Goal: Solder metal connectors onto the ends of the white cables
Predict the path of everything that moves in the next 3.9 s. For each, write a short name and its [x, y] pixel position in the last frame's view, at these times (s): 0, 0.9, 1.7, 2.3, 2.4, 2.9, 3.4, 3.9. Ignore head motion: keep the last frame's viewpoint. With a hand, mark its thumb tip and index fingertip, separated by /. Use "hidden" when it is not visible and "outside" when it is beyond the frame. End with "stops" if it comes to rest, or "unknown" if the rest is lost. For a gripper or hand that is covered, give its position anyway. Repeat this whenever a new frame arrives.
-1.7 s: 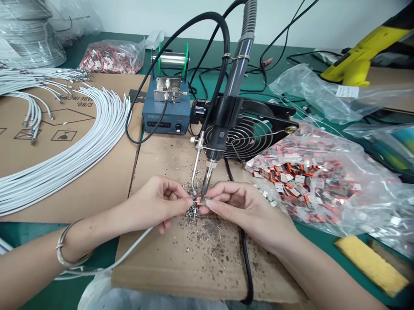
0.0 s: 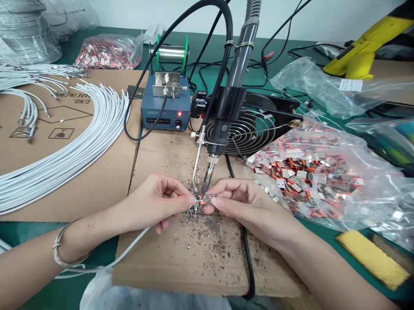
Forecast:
white cable: [133, 245] [133, 246] [133, 245] [138, 246] [140, 247] [140, 252] hidden hidden
metal and orange USB connector: [207, 201] [203, 199] [206, 203] [206, 206] [209, 209] [212, 219] hidden hidden
left hand: [199, 200]/[192, 209] [196, 200]/[189, 209] [198, 201]/[192, 209] [200, 208]/[193, 215] [201, 217]/[192, 220] [203, 223]/[192, 232] outside [77, 167]/[67, 153]
right hand: [211, 200]/[207, 197] [206, 203]/[204, 199] [210, 205]/[206, 202] [209, 211]/[206, 208] [211, 213]/[207, 210] [217, 225]/[212, 218] unknown

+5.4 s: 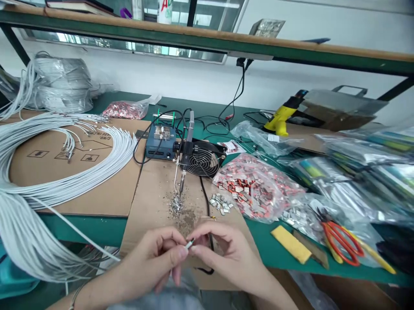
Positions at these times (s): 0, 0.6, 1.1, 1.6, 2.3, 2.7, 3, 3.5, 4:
white cable: [91, 241] [90, 255] [79, 265] [80, 268] [83, 267] [81, 271] [82, 272] stops
left hand: [188, 244]/[184, 255] [181, 259]/[174, 279] [168, 267]/[169, 292] [173, 271]/[172, 293] [178, 277]/[175, 299] [176, 267]/[172, 278] [179, 272]/[171, 284] [181, 282]/[166, 291] [183, 290]/[168, 299]
right hand: [191, 247]/[187, 245] [179, 259]/[189, 268] [178, 271]/[165, 274] [180, 278]/[168, 280] [178, 279]/[169, 286] [178, 264]/[174, 262] [177, 265]/[185, 275] [176, 271]/[179, 277] [179, 275]/[189, 293]

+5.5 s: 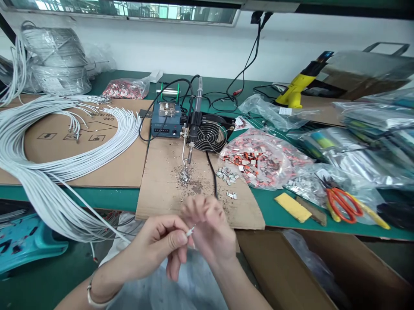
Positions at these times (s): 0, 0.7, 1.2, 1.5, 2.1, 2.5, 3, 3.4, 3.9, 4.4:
white cable: [109, 226] [105, 233] [107, 227] [108, 227] [109, 225] [110, 226] [111, 229] [112, 225] [152, 225] [140, 204]
left hand: [188, 232]/[187, 246] [191, 237]/[178, 245] [190, 231]/[177, 240] [193, 233]/[177, 243] [191, 232]/[180, 243] [194, 238]/[179, 245] [195, 239]/[183, 251] [188, 223]/[177, 235] [170, 203]/[162, 209] [176, 182]/[173, 181]
right hand: [209, 214]/[206, 223] [186, 229]/[190, 235] [206, 208]/[209, 219] [187, 227]/[188, 228] [191, 229]/[188, 231] [191, 234]/[190, 236] [194, 235]/[198, 241] [196, 225]/[196, 215] [242, 159]/[248, 161] [224, 167]/[224, 168]

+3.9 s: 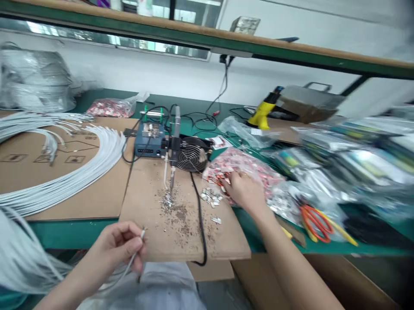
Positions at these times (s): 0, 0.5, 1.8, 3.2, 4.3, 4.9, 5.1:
white cable: [126, 271] [117, 239] [137, 218] stops
metal and orange USB connector: hidden [208, 187] [175, 191] stops
left hand: [148, 240]/[141, 245] [158, 209]/[155, 208] [171, 195]/[170, 199] stops
right hand: [224, 179]/[230, 181] [206, 191]/[207, 191] [173, 190]/[176, 193] stops

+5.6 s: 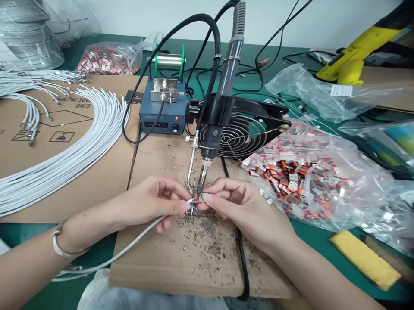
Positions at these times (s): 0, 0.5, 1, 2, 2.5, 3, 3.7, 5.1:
white cable: [137, 239] [136, 241] [134, 242] [126, 245] [126, 245] [129, 247] [126, 253] [127, 247]
metal and orange USB connector: [200, 197] [199, 197] [198, 198] [199, 200] [198, 199] [198, 203] [197, 208] [200, 199]
right hand: [201, 197]/[205, 197] [200, 197]/[205, 198] [198, 196]/[203, 197] [201, 199]/[203, 197] [199, 200]/[203, 199] [195, 205]/[197, 203] [190, 218]/[199, 213] [199, 202]/[202, 199]

